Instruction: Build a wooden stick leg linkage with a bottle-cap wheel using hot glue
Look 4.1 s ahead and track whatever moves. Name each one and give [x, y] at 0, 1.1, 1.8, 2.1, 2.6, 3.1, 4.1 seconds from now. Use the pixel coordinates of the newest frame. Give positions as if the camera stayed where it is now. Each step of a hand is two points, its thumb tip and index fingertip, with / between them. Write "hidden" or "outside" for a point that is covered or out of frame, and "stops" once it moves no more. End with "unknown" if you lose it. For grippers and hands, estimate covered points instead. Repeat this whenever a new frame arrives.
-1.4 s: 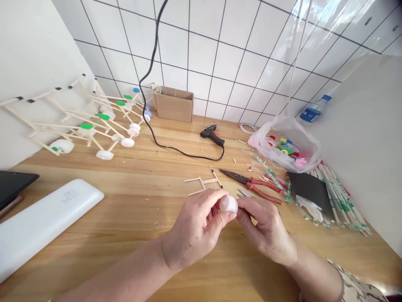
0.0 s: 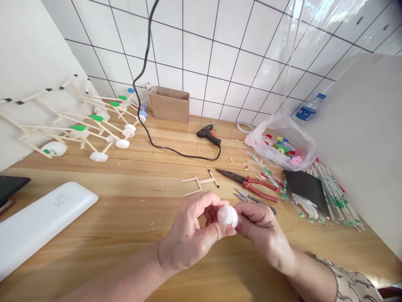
white bottle-cap wheel with wooden axle: [228, 216] [224, 201] [228, 206] [228, 206] [229, 209] [227, 202] [228, 203]
left hand: [234, 228]/[227, 218] [230, 202]/[228, 205] [234, 210]/[232, 206] [233, 209]/[233, 208] [233, 213]/[238, 213] [228, 207]/[232, 199] [228, 211]/[232, 199]
right hand: [230, 216]/[231, 231] [235, 217]/[233, 201] [232, 217]/[232, 204] [232, 216]/[231, 206] [233, 221]/[232, 212] [231, 213]/[230, 203] [233, 211]/[233, 204]

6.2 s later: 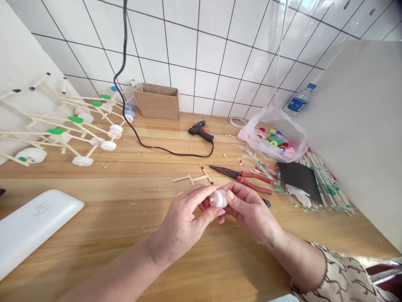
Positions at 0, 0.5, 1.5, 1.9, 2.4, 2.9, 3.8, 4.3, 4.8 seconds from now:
left hand: [221, 205]/[224, 189] [217, 204]/[223, 190] [219, 203]/[222, 187] [220, 202]/[224, 190] [219, 202]/[223, 193] [218, 205]/[225, 189] [220, 204]/[222, 193] [212, 199]/[216, 185] [216, 202]/[220, 187]
right hand: [226, 192]/[219, 197] [227, 194]/[219, 196] [227, 195]/[221, 197] [229, 196]/[223, 196] [227, 197]/[223, 196] [225, 200]/[224, 199] [228, 191]/[223, 195] [217, 201]/[218, 213] [220, 200]/[221, 213]

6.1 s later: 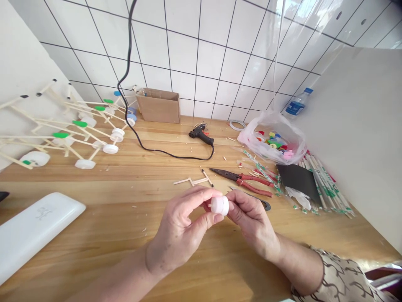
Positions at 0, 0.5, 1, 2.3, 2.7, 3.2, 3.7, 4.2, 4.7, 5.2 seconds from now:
white bottle-cap wheel with wooden axle: [220, 206] [218, 201] [220, 203] [217, 199] [218, 198] [219, 203] [215, 196] [216, 194] [218, 199] [219, 193]
left hand: [221, 210]/[226, 202] [218, 206]/[222, 197] [220, 208]/[225, 199] [218, 204]/[222, 196] [218, 204]/[221, 193] [216, 206]/[226, 197] [216, 197]/[221, 188] [215, 197]/[219, 185] [221, 200]/[223, 193] [218, 197]/[219, 182]
right hand: [224, 201]/[223, 213] [225, 203]/[222, 210] [225, 205]/[224, 204] [221, 199]/[218, 199] [222, 197]/[221, 197] [222, 203]/[224, 202] [225, 193]/[219, 198] [222, 197]/[227, 199] [225, 198]/[226, 209] [223, 189]/[227, 203]

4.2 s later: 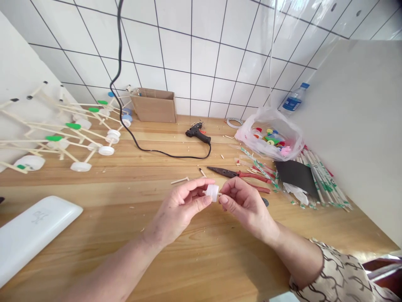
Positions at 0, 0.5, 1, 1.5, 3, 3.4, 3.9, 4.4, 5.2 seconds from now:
white bottle-cap wheel with wooden axle: [212, 192] [215, 197] [216, 191] [214, 196] [218, 200] [214, 195] [218, 201] [219, 192] [211, 193]
left hand: [212, 195]/[216, 183] [217, 198]/[219, 191] [215, 195]/[216, 180] [217, 202]/[218, 190] [209, 199]/[212, 202] [207, 192]/[210, 196] [210, 198]/[213, 205] [213, 195]/[212, 185] [213, 195]/[212, 180]
right hand: [219, 195]/[224, 197] [222, 196]/[223, 207] [220, 187]/[224, 200] [218, 191]/[223, 204] [225, 195]/[225, 208] [224, 197]/[221, 203] [226, 200]/[224, 211] [226, 192]/[224, 200] [220, 204]/[219, 185]

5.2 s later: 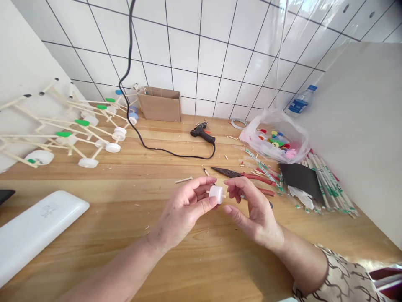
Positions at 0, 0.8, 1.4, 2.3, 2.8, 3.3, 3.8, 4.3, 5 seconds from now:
white bottle-cap wheel with wooden axle: [216, 194] [219, 196] [211, 203] [216, 194] [212, 195] [211, 201] [208, 205] stops
left hand: [219, 196]/[218, 181] [207, 175]/[206, 179] [217, 204]/[217, 196] [216, 196]/[216, 188] [215, 194]/[216, 188] [212, 196]/[213, 197] [179, 178]/[181, 180] [181, 180]/[182, 184] [180, 181]/[181, 186]
right hand: [226, 205]/[225, 186] [219, 200]/[218, 190] [214, 214]/[207, 199] [213, 203]/[211, 190] [210, 205]/[210, 188] [211, 209]/[207, 197] [210, 210]/[205, 200] [219, 187]/[218, 188] [215, 181]/[216, 184]

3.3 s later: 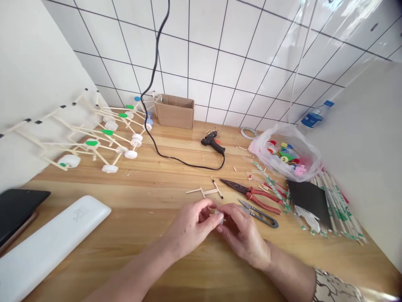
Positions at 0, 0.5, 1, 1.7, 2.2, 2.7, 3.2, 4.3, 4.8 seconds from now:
wooden stick fork frame with black-tipped crossbar: [205, 193] [205, 193] [204, 194] [204, 194] [204, 192] [206, 190] [207, 192] [214, 192] [214, 194]
left hand: [221, 213]/[220, 213] [189, 189]/[190, 190] [191, 190]/[192, 194] [190, 191]/[190, 196] [190, 191]/[191, 196] [198, 191]/[198, 190] [204, 191]/[201, 194] [207, 189]/[207, 192] [208, 188]/[216, 188]
right hand: [219, 225]/[216, 213] [218, 225]/[214, 214] [227, 202]/[225, 202] [223, 194]/[223, 196] [224, 186]/[223, 189] [225, 183]/[225, 186] [227, 182]/[227, 186] [212, 193]/[213, 197] [214, 195]/[213, 200]

